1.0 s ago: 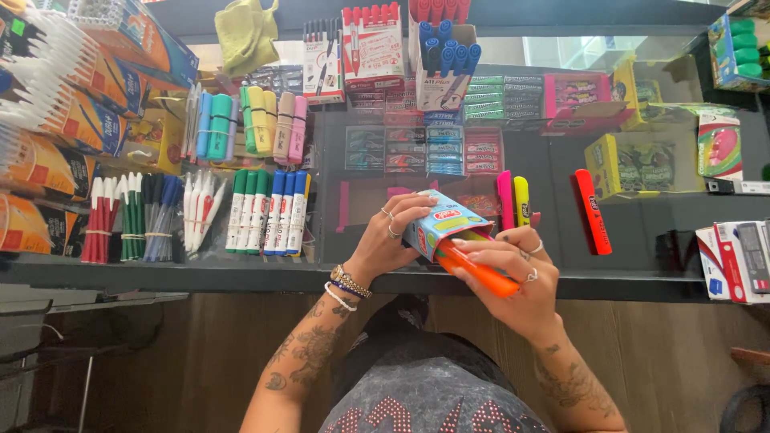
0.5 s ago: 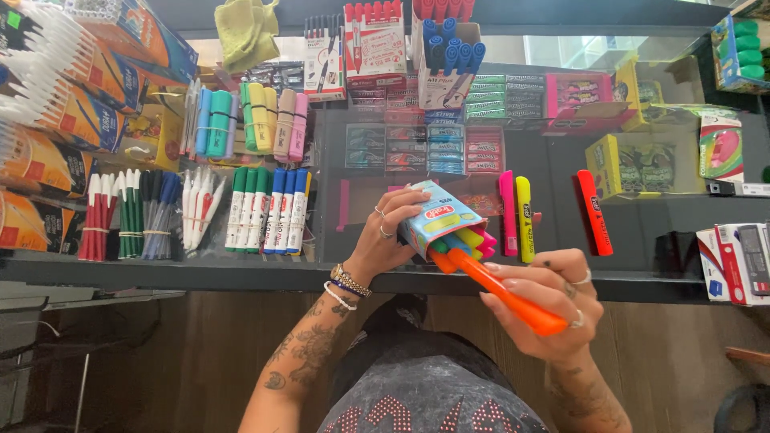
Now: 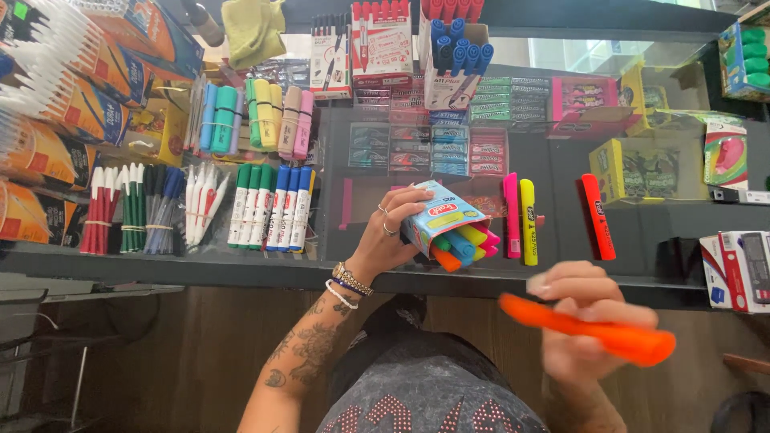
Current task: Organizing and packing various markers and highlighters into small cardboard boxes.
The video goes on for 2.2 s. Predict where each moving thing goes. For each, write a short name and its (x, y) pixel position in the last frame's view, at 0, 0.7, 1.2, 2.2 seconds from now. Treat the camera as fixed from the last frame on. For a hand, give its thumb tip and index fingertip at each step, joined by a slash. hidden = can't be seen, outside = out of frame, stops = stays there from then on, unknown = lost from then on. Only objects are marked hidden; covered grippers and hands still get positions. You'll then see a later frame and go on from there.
orange highlighter: (587, 330) (465, 290) (495, 282) (452, 259)
right hand: (578, 337)/(571, 312) (455, 305)/(453, 286) (481, 302)/(501, 276) (440, 260)/(449, 244)

